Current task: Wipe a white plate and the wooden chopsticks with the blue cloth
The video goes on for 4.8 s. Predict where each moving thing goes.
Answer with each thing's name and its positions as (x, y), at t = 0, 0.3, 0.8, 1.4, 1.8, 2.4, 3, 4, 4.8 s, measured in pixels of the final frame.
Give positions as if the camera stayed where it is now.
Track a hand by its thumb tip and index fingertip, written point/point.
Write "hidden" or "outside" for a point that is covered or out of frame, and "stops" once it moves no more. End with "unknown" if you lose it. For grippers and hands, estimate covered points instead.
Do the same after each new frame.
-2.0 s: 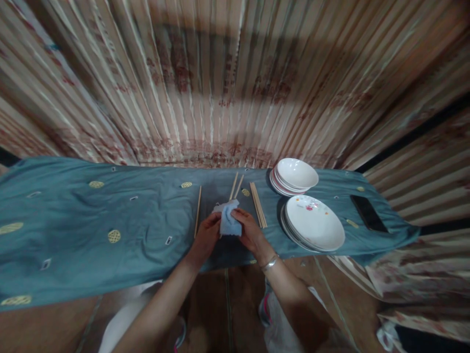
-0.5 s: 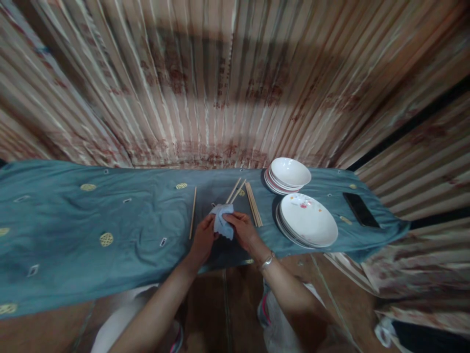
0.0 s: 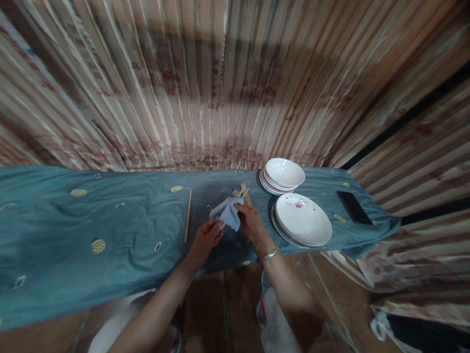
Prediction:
light blue cloth: (228, 212) (237, 204) (223, 216) (225, 211) (217, 221) (217, 221) (235, 204) (224, 222) (225, 211)
pair of wooden chopsticks: (230, 210) (233, 216) (227, 210) (228, 212) (225, 206) (223, 206) (231, 220) (228, 208) (227, 213)
left hand: (226, 223)/(222, 230) (227, 229)/(223, 237) (223, 226)/(219, 232) (222, 228)/(219, 235) (217, 223)/(214, 229) (218, 223)/(218, 223) (226, 230)/(226, 236) stops
right hand: (234, 205)/(234, 206) (246, 198)/(245, 200) (231, 208)/(232, 209) (233, 204)/(235, 208) (220, 214)/(221, 217) (220, 215)/(220, 217) (244, 198)/(245, 201) (227, 216)/(225, 217) (232, 204)/(232, 207)

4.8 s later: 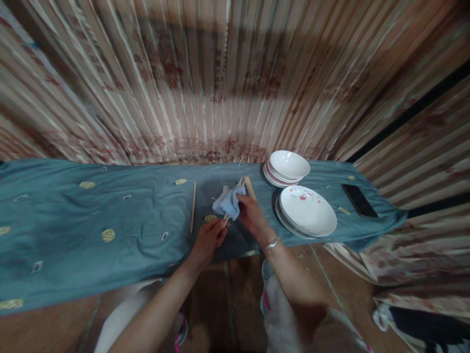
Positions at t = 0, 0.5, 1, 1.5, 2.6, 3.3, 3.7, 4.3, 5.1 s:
light blue cloth: (229, 201) (220, 214) (223, 212) (233, 199) (232, 215) (221, 226) (226, 219) (229, 207) (237, 202)
pair of wooden chopsticks: (231, 203) (226, 198) (228, 196) (233, 208) (233, 202) (221, 220) (218, 221) (205, 199) (233, 217)
left hand: (228, 220)/(229, 226) (222, 220)/(220, 225) (225, 219)/(223, 225) (230, 221)/(232, 227) (214, 215)/(217, 224) (215, 227)/(221, 222) (207, 227)/(210, 229) (203, 217)/(207, 218) (232, 232)/(233, 236)
right hand: (236, 194)/(236, 197) (222, 208)/(221, 211) (225, 206)/(224, 210) (240, 193)/(241, 197) (233, 207)/(233, 212) (229, 229)/(223, 230) (234, 221)/(228, 221) (241, 200)/(241, 205) (244, 199)/(245, 200)

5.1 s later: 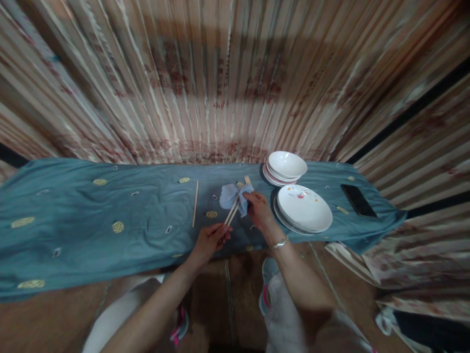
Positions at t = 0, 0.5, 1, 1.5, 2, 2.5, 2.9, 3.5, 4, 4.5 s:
light blue cloth: (235, 197) (226, 204) (233, 201) (221, 209) (242, 192) (229, 205) stops
pair of wooden chopsticks: (232, 212) (228, 212) (221, 202) (227, 203) (236, 218) (209, 205) (217, 215) (225, 218) (232, 215) (243, 194)
left hand: (231, 225)/(232, 230) (228, 225)/(230, 231) (222, 217)/(224, 222) (227, 220)/(228, 228) (231, 232)/(231, 240) (206, 222)/(207, 227) (205, 224)/(208, 229) (212, 216)/(216, 214) (218, 207)/(222, 204) (234, 199)/(232, 182)
right hand: (242, 195)/(243, 196) (234, 198)/(235, 197) (242, 192)/(237, 196) (228, 204)/(229, 207) (250, 187)/(252, 190) (233, 196)/(235, 203) (238, 204)/(231, 200) (237, 221)/(229, 222) (235, 225)/(232, 221) (244, 209)/(241, 206)

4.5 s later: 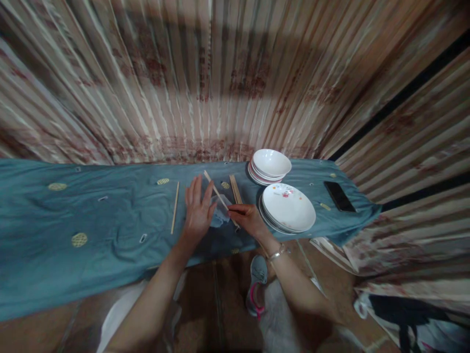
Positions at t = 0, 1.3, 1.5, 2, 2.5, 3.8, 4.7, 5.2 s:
light blue cloth: (220, 213) (220, 213) (220, 213) (220, 213) (220, 213) (198, 218) (199, 213) (207, 205)
pair of wooden chopsticks: (222, 199) (235, 194) (235, 194) (231, 191) (224, 197) stops
single wooden chopstick: (175, 207) (175, 207) (175, 207) (175, 207) (175, 207) (205, 199) (205, 201) (208, 207)
left hand: (216, 203)/(214, 184) (230, 214)/(240, 200) (230, 214)/(240, 199) (210, 207)/(217, 198) (179, 222)/(175, 219) (200, 225)/(200, 226) (199, 226)/(200, 232) (200, 228)/(198, 231)
right hand: (227, 213)/(224, 210) (239, 203)/(236, 206) (239, 203)/(237, 206) (227, 205)/(226, 204) (218, 206)/(226, 195) (199, 210)/(199, 210) (205, 205)/(207, 208) (212, 199)/(213, 201)

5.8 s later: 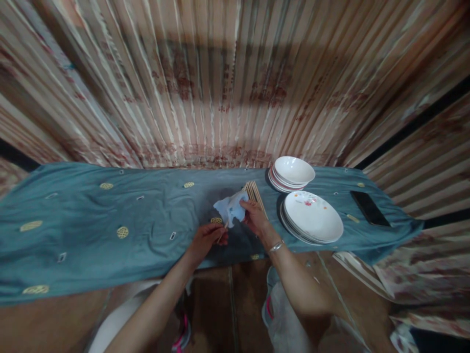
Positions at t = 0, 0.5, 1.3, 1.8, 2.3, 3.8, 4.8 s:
light blue cloth: (231, 207) (227, 215) (233, 208) (227, 216) (246, 199) (232, 231) (246, 241)
single wooden chopstick: (231, 214) (233, 204) (232, 213) (233, 206) (234, 219) (229, 209) (220, 225)
left hand: (228, 228)/(227, 231) (226, 225)/(224, 231) (228, 227)/(227, 231) (226, 226)/(222, 230) (228, 231)/(223, 234) (211, 212)/(211, 207) (201, 217)/(203, 219)
right hand: (239, 201)/(239, 204) (230, 209)/(230, 211) (239, 202)/(238, 205) (230, 209)/(230, 211) (253, 193)/(252, 197) (233, 222)/(233, 223) (239, 235)/(244, 239)

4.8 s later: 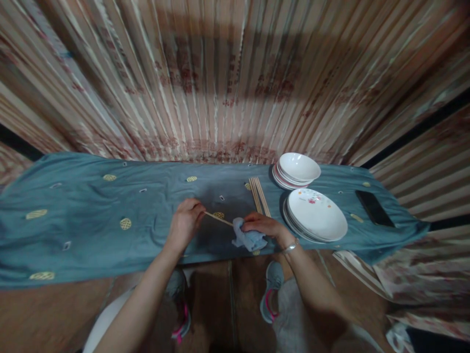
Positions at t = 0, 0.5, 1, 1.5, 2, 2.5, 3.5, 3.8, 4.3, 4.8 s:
light blue cloth: (248, 236) (242, 211) (229, 220) (247, 201) (245, 202) (233, 215) (238, 200) (244, 196) (235, 206) (237, 211)
single wooden chopstick: (222, 220) (217, 195) (232, 199) (238, 219) (238, 219) (234, 202) (228, 222) (226, 229) (217, 215) (233, 204)
left hand: (203, 212)/(205, 213) (210, 214)/(207, 216) (227, 226)/(226, 228) (235, 234)/(233, 236) (235, 234)/(236, 237) (231, 227)/(229, 232) unknown
right hand: (241, 230)/(246, 234) (247, 209)/(246, 209) (228, 215)/(225, 215) (251, 195)/(249, 198) (250, 196)/(249, 201) (234, 210)/(232, 213) (239, 212)/(228, 204) (247, 205)/(237, 196) (240, 200)/(237, 201) (239, 209)/(243, 204)

